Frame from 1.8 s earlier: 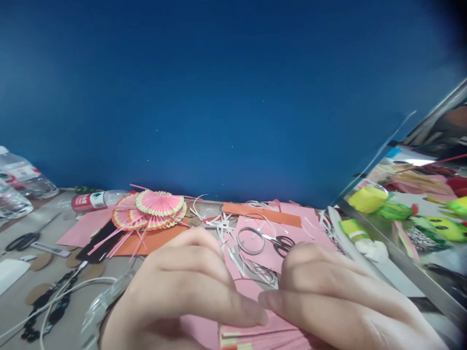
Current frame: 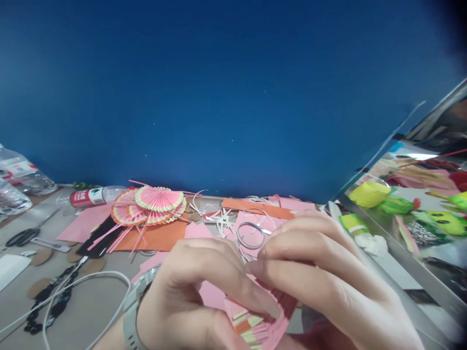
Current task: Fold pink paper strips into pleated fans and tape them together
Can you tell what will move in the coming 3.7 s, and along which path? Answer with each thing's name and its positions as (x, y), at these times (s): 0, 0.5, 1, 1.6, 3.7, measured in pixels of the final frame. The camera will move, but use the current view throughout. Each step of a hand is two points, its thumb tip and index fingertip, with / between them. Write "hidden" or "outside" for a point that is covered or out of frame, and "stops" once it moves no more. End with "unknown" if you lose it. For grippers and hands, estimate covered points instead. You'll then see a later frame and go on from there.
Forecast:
pleated pink paper fan: (264, 319) (259, 337) (261, 308) (263, 281) (264, 292)
right hand: (259, 291)/(275, 288) (308, 277)/(285, 307) (248, 285)/(274, 288) (277, 273)/(271, 271) (276, 290)/(282, 286)

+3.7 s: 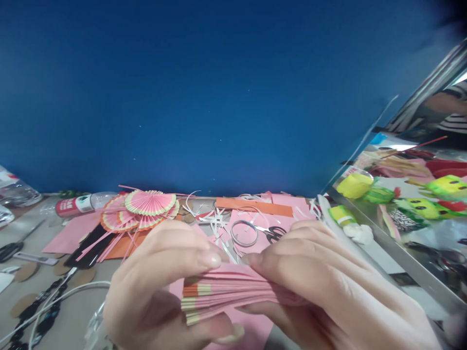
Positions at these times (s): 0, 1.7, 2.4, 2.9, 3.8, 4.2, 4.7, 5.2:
pleated pink paper fan: (237, 292) (215, 316) (244, 234) (230, 173) (225, 195) (216, 236) (221, 238) (227, 235)

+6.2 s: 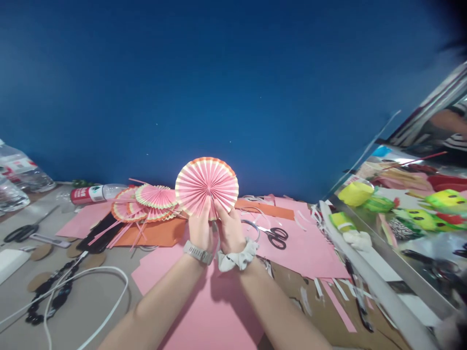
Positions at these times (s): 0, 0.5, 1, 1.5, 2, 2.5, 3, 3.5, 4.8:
pleated pink paper fan: (207, 187) (197, 217) (198, 254) (195, 263) stops
white tape backing strip: hidden hidden hidden (246, 267) (246, 267) (248, 267) (249, 267) (278, 224) hidden
left hand: (210, 201)/(208, 195) (204, 230)/(203, 224) (197, 265)/(197, 257) (210, 277)/(214, 263) (292, 330)/outside (177, 323)/(183, 286) (182, 328)/(188, 291) (182, 324)/(188, 289) (180, 322)/(187, 288)
right hand: (217, 201)/(213, 195) (214, 229)/(213, 223) (225, 209)/(222, 205) (238, 180)/(226, 188) (262, 154)/(245, 165) (233, 275)/(226, 272) (258, 267)/(255, 269) (297, 241)/(298, 237) (248, 244)/(247, 238)

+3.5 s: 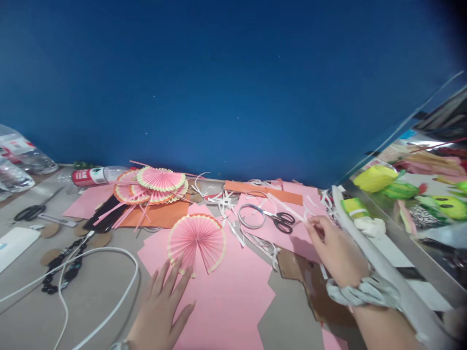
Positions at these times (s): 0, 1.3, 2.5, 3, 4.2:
pleated pink paper fan: (197, 243) (197, 243) (197, 243) (197, 243) (213, 255)
thin tape roll: (252, 216) (252, 217) (289, 220) stops
left hand: (187, 298)/(192, 268) (186, 297)/(192, 268) (195, 264)/(193, 239) (196, 300)/(202, 270) (197, 309)/(204, 282)
right hand: (307, 226)/(307, 221) (253, 227)/(252, 222) (264, 258)/(255, 250) (254, 259)/(251, 263) (241, 207)/(239, 201)

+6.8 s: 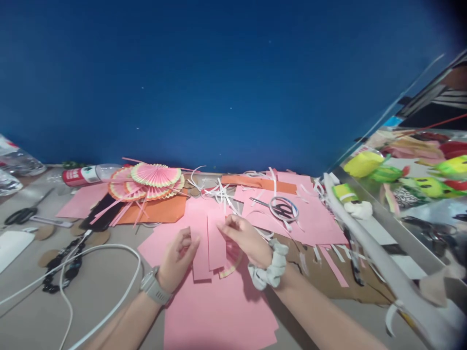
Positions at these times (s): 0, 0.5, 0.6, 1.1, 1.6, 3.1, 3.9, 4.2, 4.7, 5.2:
pink paper strip: (199, 245) (179, 231) (180, 230) (181, 230) (181, 231) (183, 230) (191, 233) (197, 233) (196, 237) (198, 238)
pink paper strip: (217, 240) (233, 235) (241, 217) (253, 211) stops
wide pink paper strip: hidden hidden hidden hidden hidden (263, 178) (252, 214) (221, 228) (218, 238) (219, 237)
orange paper strip: (260, 184) (260, 184) (260, 184) (260, 184) (260, 184) (272, 156) (249, 201) stops
left hand: (198, 240)/(197, 233) (177, 228)/(175, 225) (178, 228)/(175, 224) (179, 227)/(176, 223) (179, 228)/(176, 224) (179, 226)/(179, 223) (188, 231)/(187, 231) (194, 233)/(194, 226) stops
right hand: (218, 224)/(226, 230) (241, 222)/(239, 232) (250, 215)/(242, 219) (265, 222)/(252, 225) (289, 219)/(292, 211) (272, 175)/(270, 171) (261, 205)/(262, 211) (231, 222)/(235, 227) (226, 228)/(232, 232) (227, 227)/(233, 231)

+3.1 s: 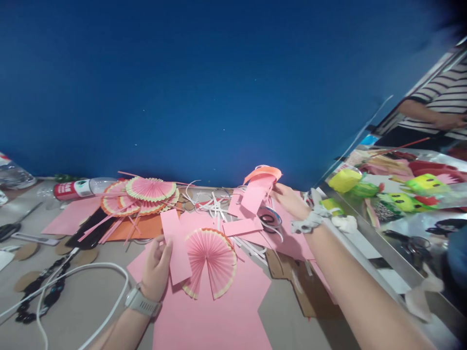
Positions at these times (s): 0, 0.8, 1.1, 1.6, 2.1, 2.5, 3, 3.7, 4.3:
pink paper strip: (176, 247) (184, 250) (191, 250) (189, 254) (191, 256) (191, 255) (192, 256) (178, 252) (170, 246)
wide pink paper strip: (255, 193) (245, 230) (214, 244) (212, 255) (212, 254) (214, 254) (213, 254) (221, 280) (267, 303)
orange paper strip: (263, 173) (242, 217) stops
left hand: (172, 243)/(173, 239) (181, 248)/(181, 248) (188, 250)/(188, 242) (188, 251)/(188, 244) (188, 251)/(186, 244) (187, 250)/(187, 243) (189, 252)/(187, 245) (174, 246)/(174, 236) (167, 244)/(168, 232)
right hand: (263, 191)/(262, 187) (253, 221)/(255, 226) (224, 238)/(229, 243) (219, 245)/(226, 248) (220, 243)/(226, 247) (223, 243)/(229, 248) (223, 245)/(228, 251) (229, 264)/(236, 269) (259, 271)/(261, 277)

